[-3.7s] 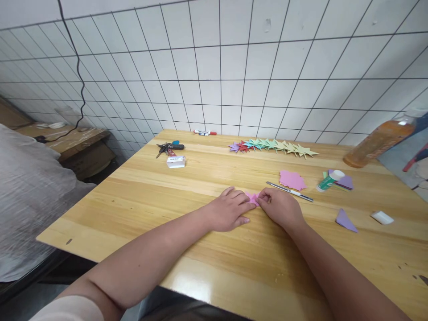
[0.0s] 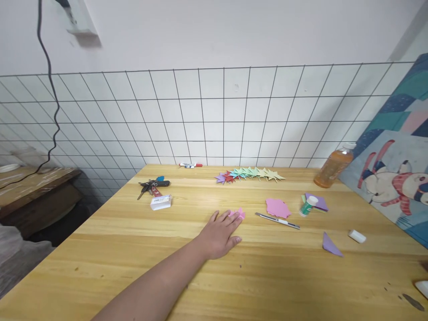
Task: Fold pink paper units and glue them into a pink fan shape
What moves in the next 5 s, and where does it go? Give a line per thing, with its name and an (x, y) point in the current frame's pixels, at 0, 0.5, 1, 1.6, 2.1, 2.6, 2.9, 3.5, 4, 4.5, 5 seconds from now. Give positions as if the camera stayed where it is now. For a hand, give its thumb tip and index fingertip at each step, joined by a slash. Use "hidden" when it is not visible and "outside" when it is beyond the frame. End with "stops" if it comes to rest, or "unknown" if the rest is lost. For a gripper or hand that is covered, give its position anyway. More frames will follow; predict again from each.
folded pink paper fan piece: (239, 215) (239, 214) (243, 224) (242, 221) (242, 221) (243, 230) (243, 232) (243, 228) (243, 230) (240, 238) (210, 216)
left hand: (240, 240)/(244, 217) (240, 240)/(244, 216) (228, 213)/(231, 202) (225, 217)/(221, 206) (244, 232)/(241, 225) (246, 236)/(241, 236) (245, 238)/(242, 240) (242, 235)/(239, 240) (243, 235)/(239, 224) (241, 236)/(237, 225) (210, 211)/(205, 201)

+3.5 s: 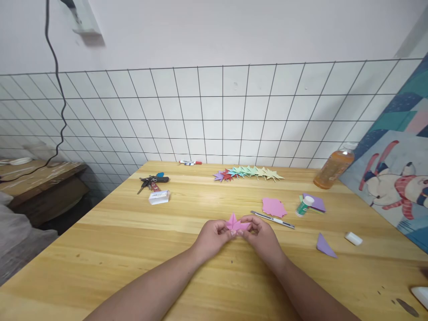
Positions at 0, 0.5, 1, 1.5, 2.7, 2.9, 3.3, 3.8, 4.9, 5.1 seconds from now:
folded pink paper fan piece: (236, 226) (237, 227) (233, 235) (205, 213) (200, 208) stops
pink square paper sheet: hidden hidden hidden (270, 205) (231, 229) (232, 228) (235, 225) (235, 231) stops
left hand: (236, 232)/(233, 237) (236, 232)/(233, 222) (234, 233)/(231, 222) (206, 208)/(202, 198) (229, 227)/(230, 224) (233, 230)/(234, 229) (236, 229)/(237, 228) (237, 232)/(236, 235) (234, 233)/(234, 239) (234, 232)/(234, 239)
right hand: (239, 230)/(239, 223) (241, 233)/(237, 222) (240, 238)/(236, 225) (275, 212)/(272, 207) (240, 243)/(230, 233) (243, 234)/(237, 233) (240, 227)/(241, 230) (238, 230)/(236, 230) stops

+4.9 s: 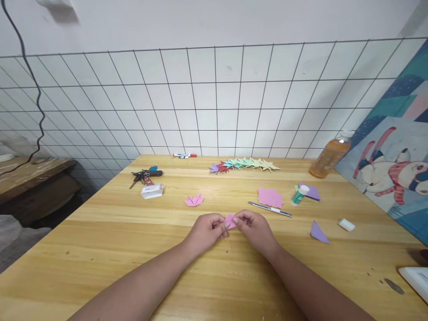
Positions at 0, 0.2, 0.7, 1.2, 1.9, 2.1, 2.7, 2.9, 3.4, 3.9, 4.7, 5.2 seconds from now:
pink square paper sheet: (230, 221) (230, 221) (229, 223) (229, 223) (232, 214) (232, 215) (228, 213) (227, 212) (232, 216) (235, 213) (230, 219) (228, 216)
left hand: (229, 224)/(229, 230) (229, 223)/(229, 230) (231, 226)/(229, 231) (232, 227)/(229, 234) (230, 221)/(229, 227) (231, 220)/(229, 227) (226, 217)/(223, 226) (225, 217)/(222, 224) (230, 223)/(227, 229) (228, 220)/(226, 226) (232, 227)/(231, 226) (227, 220)/(227, 224)
right hand: (234, 219)/(232, 222) (234, 219)/(232, 222) (235, 219)/(233, 223) (235, 219)/(234, 224) (228, 221)/(231, 224) (229, 220)/(231, 223) (251, 205)/(255, 213) (244, 210)/(244, 214) (230, 221)/(231, 224) (236, 215)/(236, 219) (230, 224)/(233, 227) (234, 219)/(235, 222)

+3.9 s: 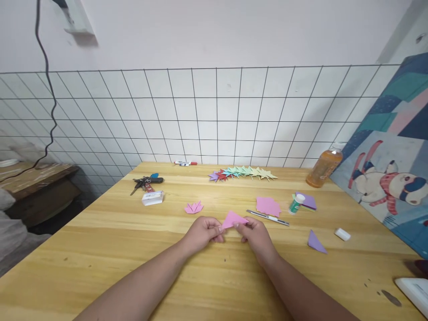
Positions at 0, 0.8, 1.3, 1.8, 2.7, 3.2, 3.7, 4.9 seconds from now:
pink square paper sheet: (233, 220) (229, 226) (226, 224) (226, 224) (223, 228) (224, 230) (228, 225) (231, 229)
right hand: (234, 222)/(234, 227) (229, 231)/(231, 235) (232, 226)/(233, 230) (234, 227)/(232, 225) (230, 232)/(232, 236) (229, 235)/(230, 238) (232, 230)/(239, 235) (236, 228)/(235, 221)

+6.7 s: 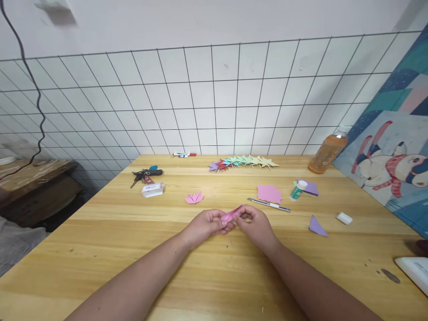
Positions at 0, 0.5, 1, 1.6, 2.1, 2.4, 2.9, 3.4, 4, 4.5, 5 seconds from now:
pink square paper sheet: (231, 216) (232, 213) (233, 212) (230, 212) (230, 211) (231, 210) (230, 212) (232, 210) (234, 214) (240, 208) (236, 219)
left hand: (229, 221)/(233, 220) (229, 222)/(234, 222) (232, 223)/(234, 226) (234, 220)/(233, 225) (232, 218)/(232, 219) (232, 219)/(232, 218) (229, 218)/(229, 218) (228, 217)/(226, 221) (227, 218)/(227, 224) (229, 220)/(228, 217) (226, 223)/(226, 227)
right hand: (235, 215)/(236, 217) (236, 215)/(238, 218) (237, 215)/(240, 218) (234, 217)/(236, 220) (234, 214)/(242, 194) (228, 219)/(227, 215) (233, 214)/(232, 220) (237, 211)/(235, 217) (234, 215)/(236, 213) (241, 210)/(244, 208) (235, 221)/(236, 221)

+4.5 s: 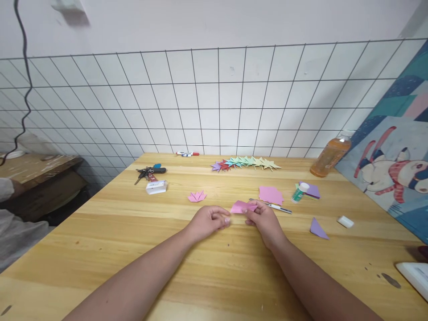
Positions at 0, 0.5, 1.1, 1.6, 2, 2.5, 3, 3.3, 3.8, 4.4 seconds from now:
pink square paper sheet: (242, 208) (238, 218) (235, 218) (237, 219) (238, 220) (237, 224) (237, 226) (236, 228) (234, 229) (233, 230)
left hand: (231, 218)/(230, 216) (228, 221)/(228, 225) (230, 216)/(231, 221) (229, 214)/(232, 225) stops
right hand: (243, 209)/(246, 207) (237, 220)/(238, 220) (233, 219)/(233, 218) (234, 218)/(235, 218) (236, 216)/(232, 211) (238, 219)/(230, 219) (243, 216)/(233, 211) (235, 217)/(232, 226) (235, 221)/(231, 226) (235, 223)/(234, 228)

